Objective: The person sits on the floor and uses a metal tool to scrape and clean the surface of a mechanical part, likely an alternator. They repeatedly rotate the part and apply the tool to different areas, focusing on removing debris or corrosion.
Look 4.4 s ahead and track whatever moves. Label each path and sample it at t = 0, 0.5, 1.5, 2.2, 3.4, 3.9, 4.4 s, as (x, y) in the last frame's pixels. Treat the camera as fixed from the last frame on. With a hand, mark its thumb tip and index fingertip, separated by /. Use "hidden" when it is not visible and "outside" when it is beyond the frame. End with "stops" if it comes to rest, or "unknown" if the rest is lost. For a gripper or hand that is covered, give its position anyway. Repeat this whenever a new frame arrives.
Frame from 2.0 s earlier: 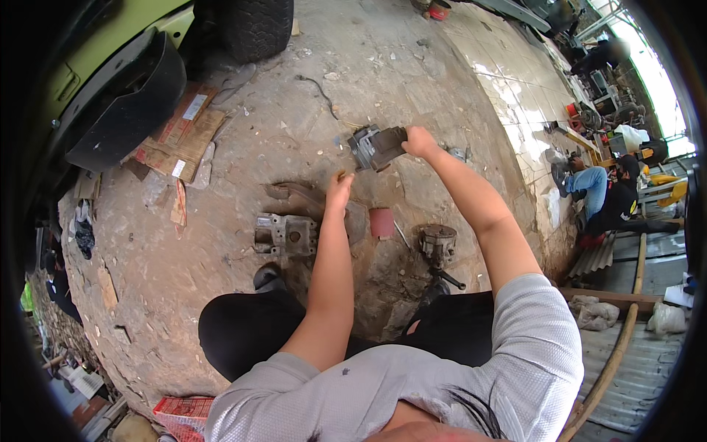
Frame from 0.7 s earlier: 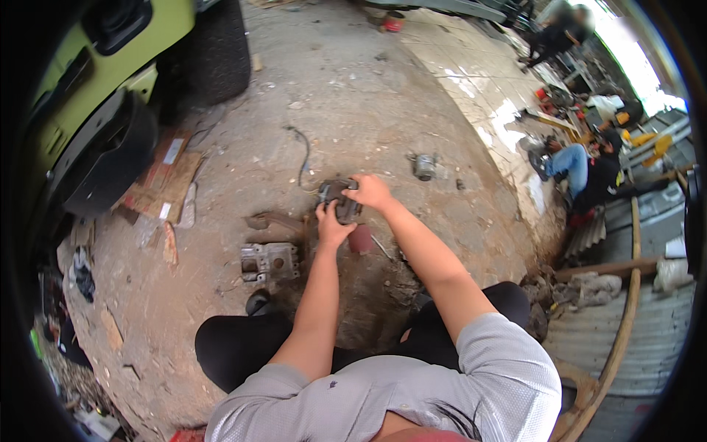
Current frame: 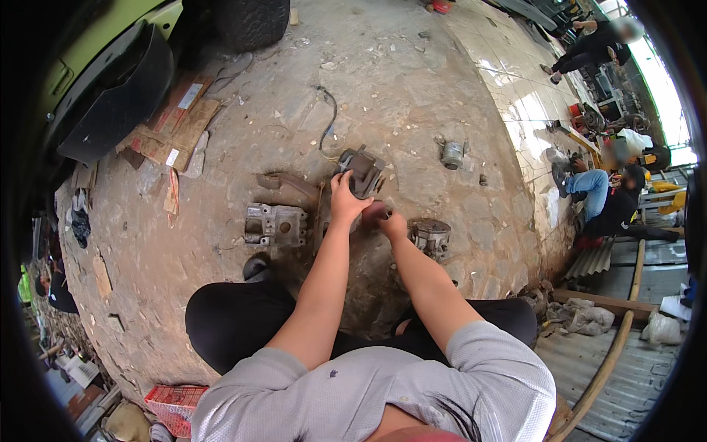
red and gray sandpaper piece: (374, 212) (384, 204) (384, 178) (389, 182) (393, 179) (375, 178) (379, 176)
left hand: (371, 198)/(349, 169) (378, 194)/(350, 163) (372, 194)/(340, 161) (372, 191)/(339, 161) (373, 192)/(341, 162) (366, 193)/(333, 163) (368, 194)/(335, 163)
right hand: (377, 219)/(389, 213) (384, 211)/(388, 206) (392, 175)/(379, 157) (399, 191)/(389, 169) (397, 184)/(390, 161) (382, 188)/(373, 165) (382, 181)/(374, 159)

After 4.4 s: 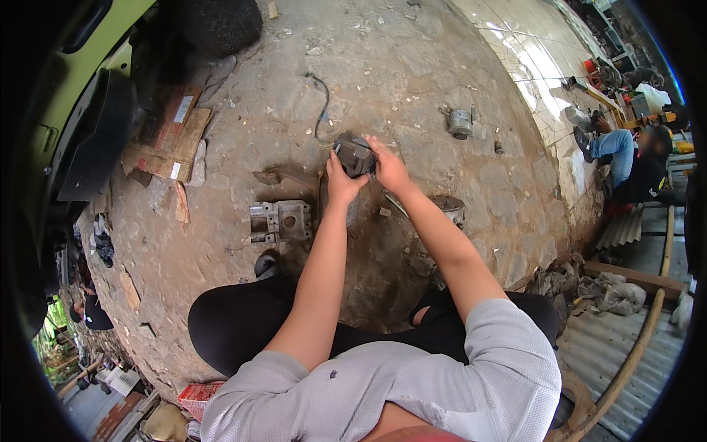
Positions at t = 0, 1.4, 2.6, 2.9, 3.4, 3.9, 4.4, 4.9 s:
red and gray sandpaper piece: (372, 156) (380, 145) (396, 145) (401, 159) (416, 173) (409, 221) (407, 234) (407, 234)
left hand: (368, 175)/(329, 149) (362, 178)/(324, 151) (362, 178)/(325, 150) (366, 167)/(326, 137) (375, 151)/(348, 130) (364, 150)/(341, 135) (338, 173)/(337, 150) (341, 125)/(328, 144)
right hand: (381, 160)/(369, 138) (390, 156)/(382, 134) (387, 158)/(377, 137) (387, 166)/(378, 148) (393, 174)/(390, 161) (388, 176)/(384, 182) (358, 151)/(359, 167) (361, 162)/(362, 172)

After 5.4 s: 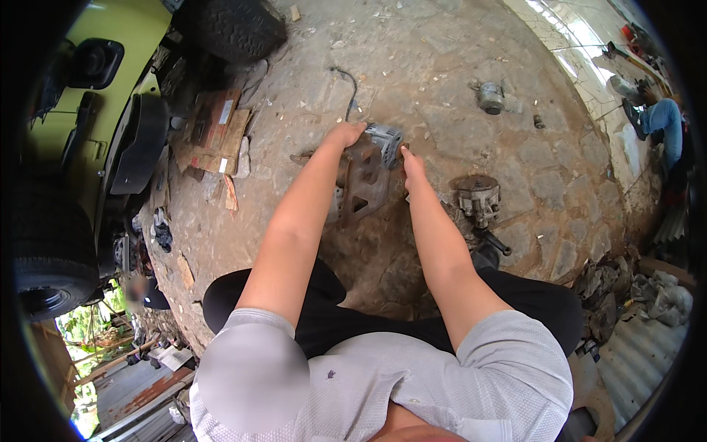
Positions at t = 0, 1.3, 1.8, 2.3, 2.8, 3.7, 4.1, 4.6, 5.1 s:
gray alternator with rusty mount: (377, 145) (382, 159) (385, 156) (393, 156) (406, 160) (395, 159) (383, 156) stops
thin metal rod tool: hidden hidden hidden hidden hidden (442, 192) (427, 184) hidden hidden
left hand: (365, 125)/(352, 133) (373, 168)/(366, 161) (374, 168)/(362, 160) (398, 177)/(381, 164) (413, 203)/(400, 172) (387, 181)/(374, 159) (371, 171)/(363, 153) (380, 175)/(368, 157) (379, 185)/(374, 168)
right hand: (402, 146)/(405, 155) (408, 159)/(408, 163) (408, 146)/(418, 148) (388, 163)/(407, 158) (412, 172)/(427, 175) (445, 192)/(447, 188) (435, 204)/(440, 196) (398, 163)/(413, 165) (367, 176)/(373, 172)

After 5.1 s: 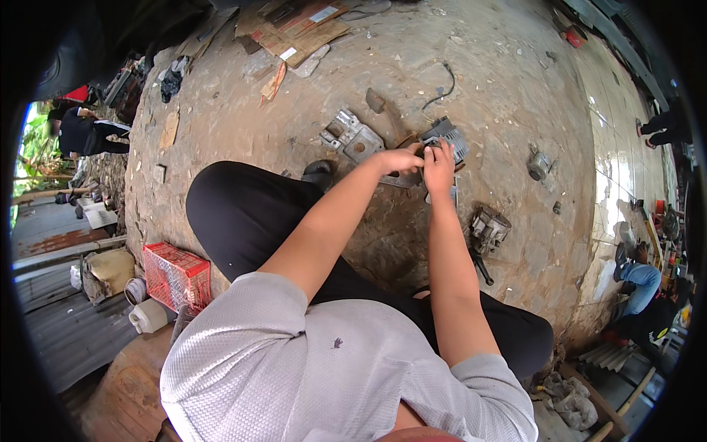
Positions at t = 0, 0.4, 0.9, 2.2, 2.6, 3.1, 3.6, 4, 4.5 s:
gray alternator with rusty mount: (444, 143) (441, 143) (437, 149) (426, 157) (426, 164) (423, 160) (422, 159) (430, 163) (430, 163)
red and gray sandpaper piece: (453, 196) (453, 196) (453, 196) (453, 196) (453, 196) (444, 197) (439, 206) (435, 218) (431, 232)
rusty triangular metal bracket: (402, 145) (399, 157) (387, 149) (359, 139) stops
left hand: (426, 164)/(423, 148) (386, 163)/(380, 163) (371, 140)/(365, 138) (412, 171)/(406, 172) (415, 191)/(403, 175) (397, 181)/(395, 159) (404, 187)/(402, 170) (409, 149)/(408, 125) (455, 159)/(468, 134)
right hand: (422, 151)/(426, 151) (419, 172)/(426, 153) (417, 186)/(419, 167) (397, 202)/(405, 178) (452, 192)/(456, 197) (443, 197)/(446, 195) (437, 192)/(441, 192) (424, 189)/(429, 189) (434, 215)/(434, 212)

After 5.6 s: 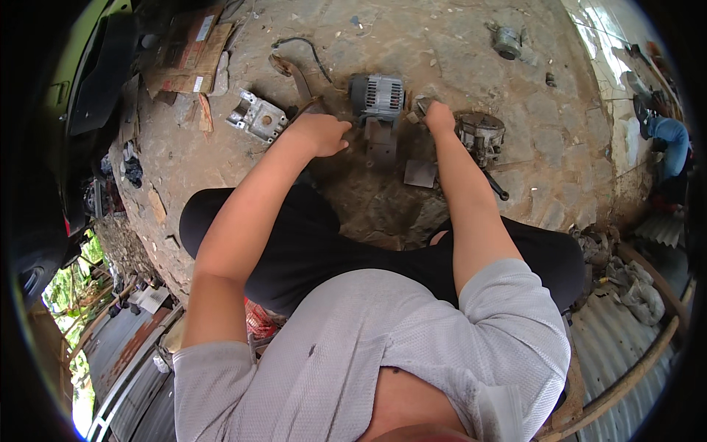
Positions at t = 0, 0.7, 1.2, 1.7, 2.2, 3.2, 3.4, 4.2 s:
thin metal rod tool: (422, 106) (421, 87) (420, 99) (425, 99) (425, 95) (440, 98) stops
left hand: (343, 145)/(346, 127) (358, 120)/(359, 105) (354, 118)/(355, 101) (361, 124)/(361, 104) (367, 120)/(367, 102) (341, 128)/(343, 109) (346, 119)/(349, 100) (351, 118)/(353, 96)
right hand: (430, 113)/(431, 111) (427, 86)/(431, 89) (430, 88)/(434, 95) (433, 87)/(434, 92) (428, 86)/(431, 89) (440, 93)/(450, 98) (418, 87)/(423, 94) (400, 91)/(405, 100)

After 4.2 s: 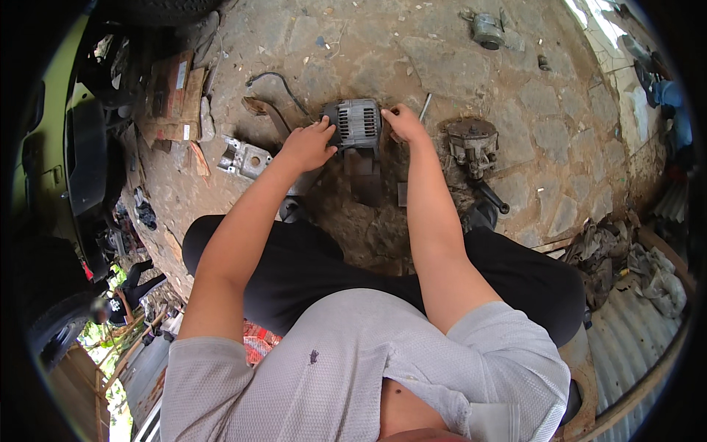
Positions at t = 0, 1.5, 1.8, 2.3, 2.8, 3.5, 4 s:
gray alternator with rusty mount: (355, 126) (355, 126) (355, 126) (353, 127) (345, 129) (340, 134) (349, 135)
right hand: (380, 108)/(390, 115) (392, 102)/(395, 125) (394, 121)/(395, 114) (379, 105)/(385, 112) (370, 102)/(383, 109) (351, 120)/(378, 116) (380, 115)/(387, 115)

